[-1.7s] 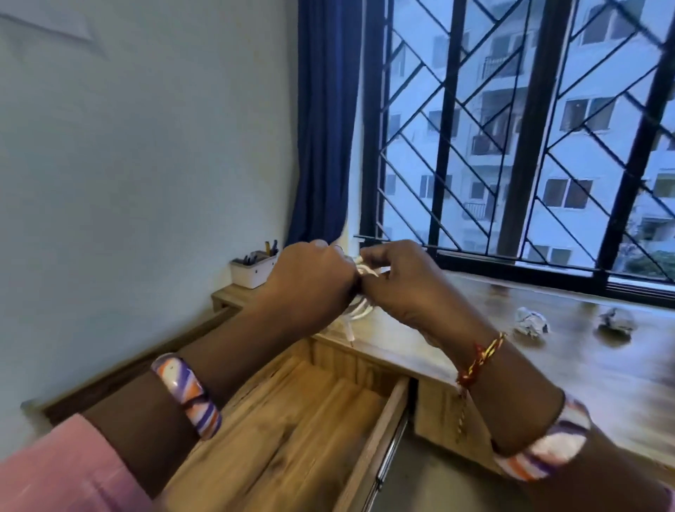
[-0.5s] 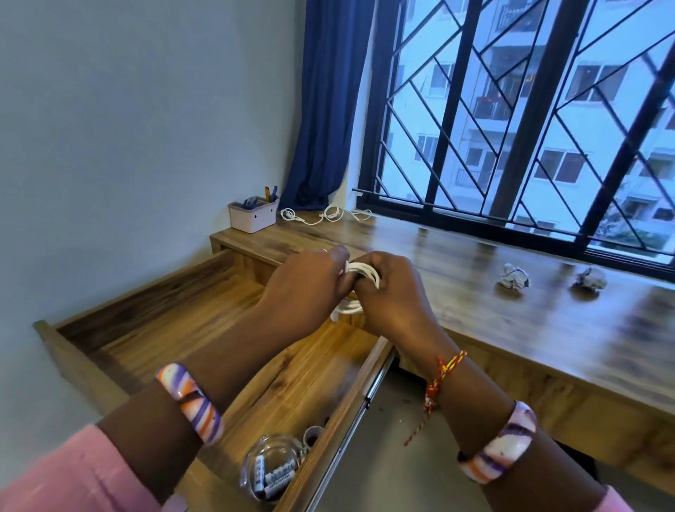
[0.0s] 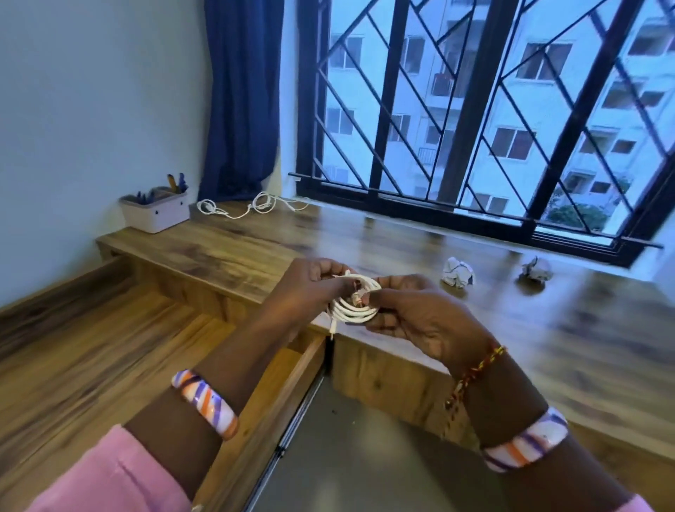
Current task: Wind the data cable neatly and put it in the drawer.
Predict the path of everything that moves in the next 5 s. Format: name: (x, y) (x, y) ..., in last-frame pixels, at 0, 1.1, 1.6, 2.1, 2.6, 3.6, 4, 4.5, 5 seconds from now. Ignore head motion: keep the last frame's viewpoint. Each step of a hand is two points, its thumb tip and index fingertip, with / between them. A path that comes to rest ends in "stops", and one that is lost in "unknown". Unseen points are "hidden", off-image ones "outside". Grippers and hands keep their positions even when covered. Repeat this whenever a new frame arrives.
white data cable: (354, 299) (290, 297) (277, 371) (287, 365) stops
white data cable: (216, 209) (216, 209) (216, 209) (216, 209) (216, 209) (238, 219) (339, 242) (287, 263) (322, 193)
white data cable: (269, 203) (269, 203) (269, 203) (269, 203) (269, 203) (269, 203) (324, 253) (391, 256) (384, 263)
left hand: (357, 285)/(362, 282) (282, 291)/(291, 290) (263, 368)/(270, 359) (267, 357)/(267, 349) (294, 304)/(295, 304) (265, 226)/(266, 227) (326, 222)/(335, 221) (268, 223)/(275, 218) (288, 142)/(296, 138)
right hand: (361, 302)/(353, 296) (288, 279)/(281, 284) (304, 287)/(304, 291) (312, 292)/(311, 292) (310, 295)/(306, 294) (299, 253)/(300, 242) (340, 256)/(339, 242) (424, 228)/(424, 228) (377, 195)/(374, 189)

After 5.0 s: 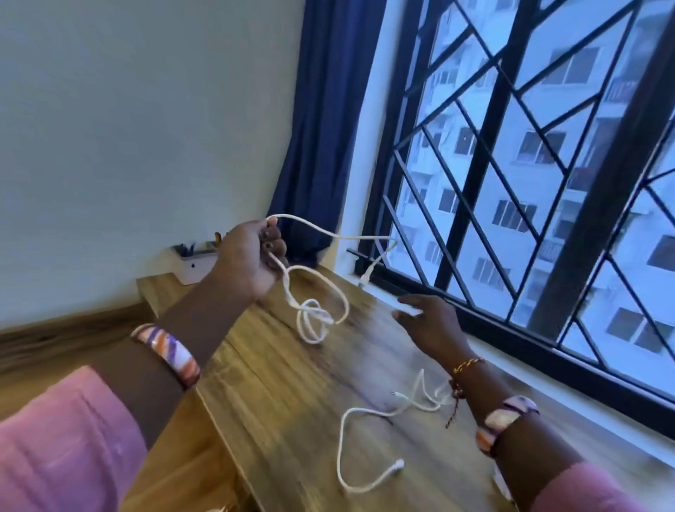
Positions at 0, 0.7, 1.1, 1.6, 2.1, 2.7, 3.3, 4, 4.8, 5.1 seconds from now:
white data cable: (308, 296) (405, 307) (313, 359) hidden hidden (61, 367) hidden hidden (538, 120) (496, 111)
left hand: (273, 227)/(273, 225) (346, 313)/(364, 318) (242, 336)/(270, 346) unknown
right hand: (396, 313)/(398, 301) (506, 266)/(512, 262) (659, 286)/outside unknown

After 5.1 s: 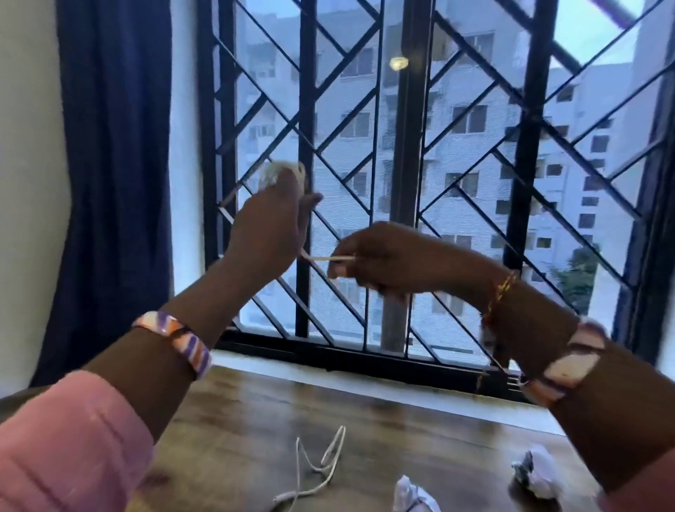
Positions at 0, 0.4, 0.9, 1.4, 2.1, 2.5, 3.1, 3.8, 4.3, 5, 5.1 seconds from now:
white data cable: (287, 182) (356, 216) (243, 259) outside hidden hidden hidden hidden outside outside outside
left hand: (319, 188)/(295, 191) (344, 154)/(347, 218) (247, 200)/(252, 256) (114, 504)/(112, 456) unknown
right hand: (333, 267)/(335, 279) (347, 201)/(353, 217) (244, 250)/(236, 262) outside unknown

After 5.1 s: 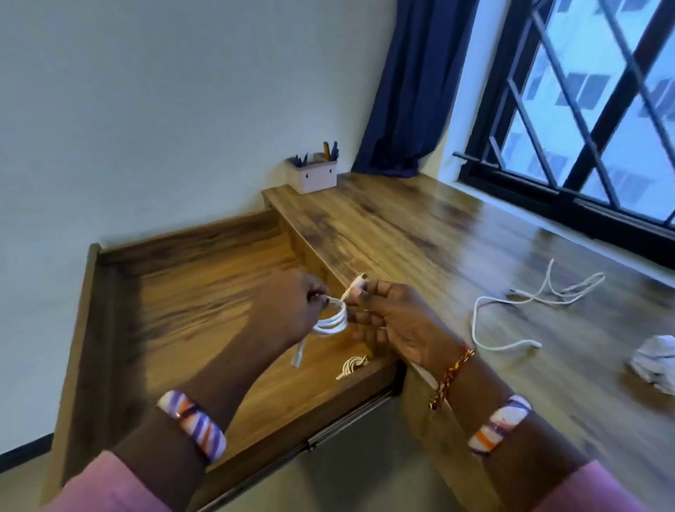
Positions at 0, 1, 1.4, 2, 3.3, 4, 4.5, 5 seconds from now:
white data cable: (331, 316) (353, 337) (353, 337) (353, 337) (353, 337) hidden hidden hidden
white data cable: (529, 299) (529, 299) (529, 299) (554, 307) (631, 180) outside (672, 0) (598, 59)
left hand: (325, 295)/(330, 298) (343, 307)/(346, 294) (434, 303)/(437, 306) (547, 327)/(554, 322) (534, 210)/(521, 220) outside/(634, 15) (478, 28)/(444, 52) outside
right hand: (348, 291)/(344, 296) (386, 316)/(390, 319) (486, 348)/(505, 325) (598, 349)/(583, 328) outside outside unknown

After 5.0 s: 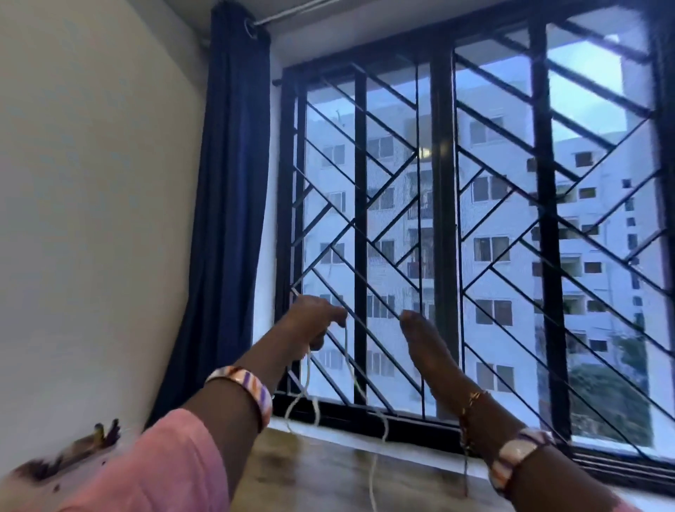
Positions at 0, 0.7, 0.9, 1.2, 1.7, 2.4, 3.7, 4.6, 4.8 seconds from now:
white data cable: (350, 364) (381, 274) (373, 264) (342, 278) (380, 292) (462, 279) (253, 333) (308, 307) (247, 254)
left hand: (345, 325)/(334, 320) (299, 276)/(284, 307) (258, 250)/(260, 263) (229, 227)/(253, 238) (335, 260)/(323, 270) (384, 212)/(400, 221) (283, 291)/(252, 345) (324, 257)/(312, 310) (218, 218)/(243, 225)
right hand: (394, 307)/(387, 325) (439, 255)/(434, 263) (426, 262)/(421, 272) (404, 303)/(416, 311) (433, 299)/(427, 299) (490, 299)/(493, 317) (308, 282)/(319, 299) (359, 265)/(359, 281) (318, 316)/(334, 335)

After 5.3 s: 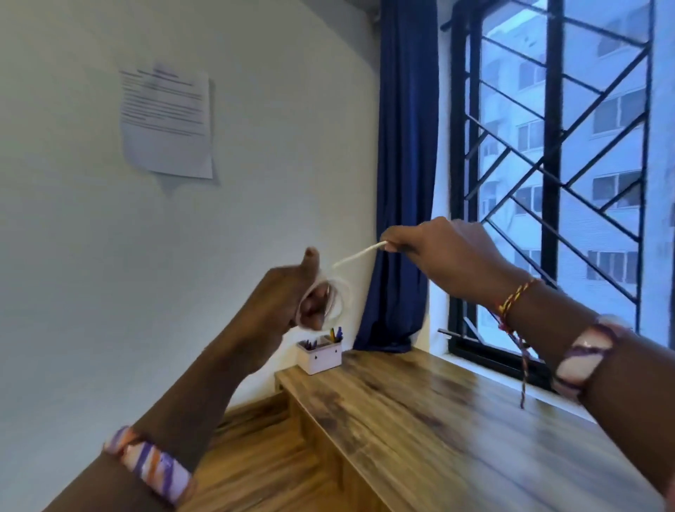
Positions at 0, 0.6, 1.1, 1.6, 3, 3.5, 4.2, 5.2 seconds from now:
white data cable: (323, 301) (320, 262) (369, 255) (348, 269) (446, 293) (503, 326) (562, 378) (518, 442)
left hand: (326, 251)/(329, 299) (329, 224)/(331, 259) (382, 235)/(369, 250) (349, 253)/(345, 248) (451, 282)/(452, 297) (507, 306)/(495, 312) (559, 355)/(570, 380) (525, 439)/(523, 428)
right hand: (388, 234)/(378, 236) (324, 239)/(330, 233) (372, 225)/(379, 235) (358, 220)/(360, 245) (450, 296)/(443, 291) (501, 318)/(502, 326) (557, 364)/(552, 356) (520, 388)/(510, 398)

